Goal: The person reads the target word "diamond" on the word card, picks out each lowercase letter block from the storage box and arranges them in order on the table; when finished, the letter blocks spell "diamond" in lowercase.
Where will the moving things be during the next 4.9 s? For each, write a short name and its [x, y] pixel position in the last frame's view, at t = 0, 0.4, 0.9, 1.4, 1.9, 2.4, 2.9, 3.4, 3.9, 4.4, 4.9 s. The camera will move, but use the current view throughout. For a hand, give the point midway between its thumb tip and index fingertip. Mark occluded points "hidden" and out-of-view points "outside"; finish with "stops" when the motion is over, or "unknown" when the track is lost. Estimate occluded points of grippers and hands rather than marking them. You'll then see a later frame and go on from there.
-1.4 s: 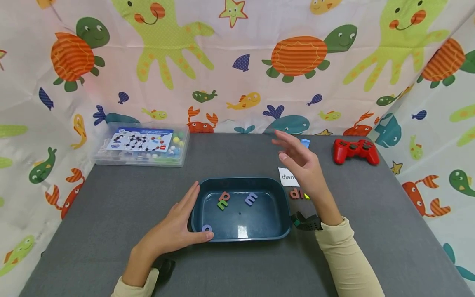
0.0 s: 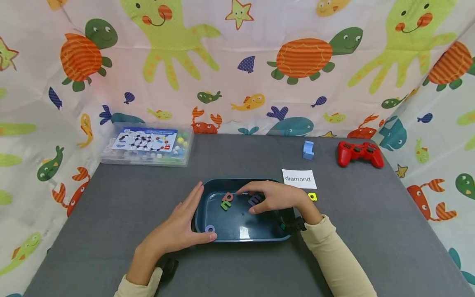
purple letter m block: [255, 200] [248, 207] [246, 211] [245, 212] [244, 212] [248, 192] [273, 180] [296, 177] [312, 181] [324, 191] [323, 196]
right hand: [244, 201] [244, 206] [245, 211] [244, 213] [244, 210] [247, 190] [273, 178] [294, 177] [310, 181] [322, 190] [322, 195]

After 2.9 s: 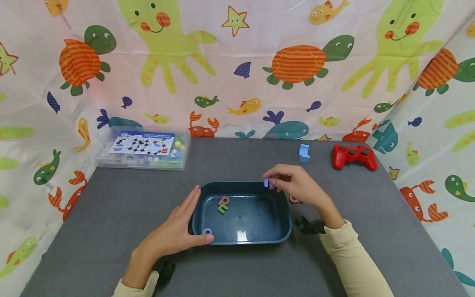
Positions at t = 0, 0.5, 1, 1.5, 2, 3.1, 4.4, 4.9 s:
purple letter m block: [269, 182] [292, 179] [307, 183] [319, 193] [319, 198] stops
right hand: [269, 180] [290, 179] [306, 183] [318, 192] [318, 197] [318, 198] [310, 199] [314, 198]

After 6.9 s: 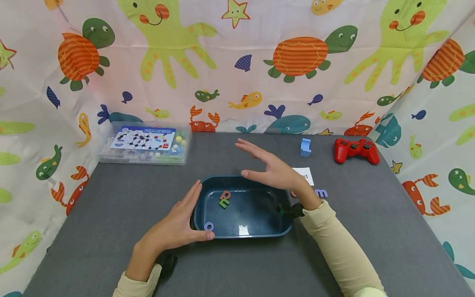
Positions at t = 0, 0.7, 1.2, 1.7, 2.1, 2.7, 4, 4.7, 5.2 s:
purple letter o block: [209, 226] [209, 226] [209, 226] [209, 226] [211, 230] [225, 223] [275, 182] [303, 177] [324, 181]
right hand: [242, 158] [212, 190] [207, 210] [210, 222] [212, 231] [225, 225] [276, 184] [303, 177] [323, 182]

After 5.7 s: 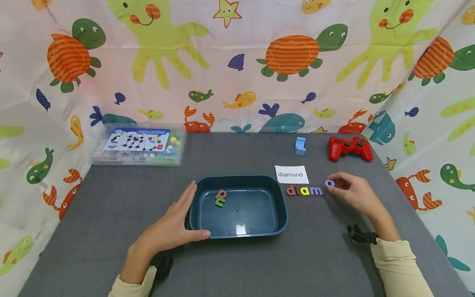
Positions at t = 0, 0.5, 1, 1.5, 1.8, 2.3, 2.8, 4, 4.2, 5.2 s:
right hand: [327, 184] [329, 189] [326, 192] [324, 190] [325, 189] [328, 174] [315, 162] [265, 146] [251, 146] [213, 185]

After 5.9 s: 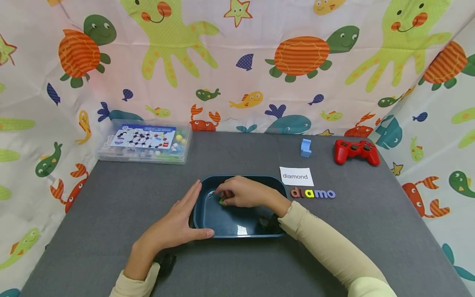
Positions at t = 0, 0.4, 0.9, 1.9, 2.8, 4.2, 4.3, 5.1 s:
green letter n block: [223, 202] [223, 202] [224, 202] [226, 202] [224, 202] [279, 181] [283, 181] [319, 180]
right hand: [221, 199] [223, 203] [223, 205] [225, 205] [223, 205] [279, 183] [284, 181] [318, 180]

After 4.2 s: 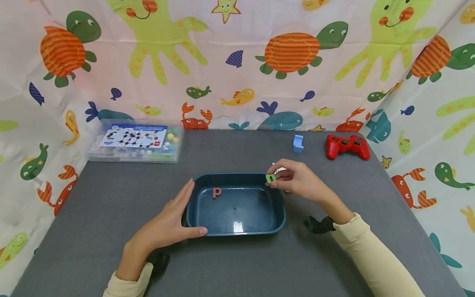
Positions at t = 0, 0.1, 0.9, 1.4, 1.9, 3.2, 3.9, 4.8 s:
green letter n block: [270, 178] [274, 178] [310, 176] [330, 178] [334, 184] [332, 187] stops
right hand: [271, 179] [275, 178] [309, 176] [328, 178] [333, 184] [330, 188] [332, 184] [267, 141]

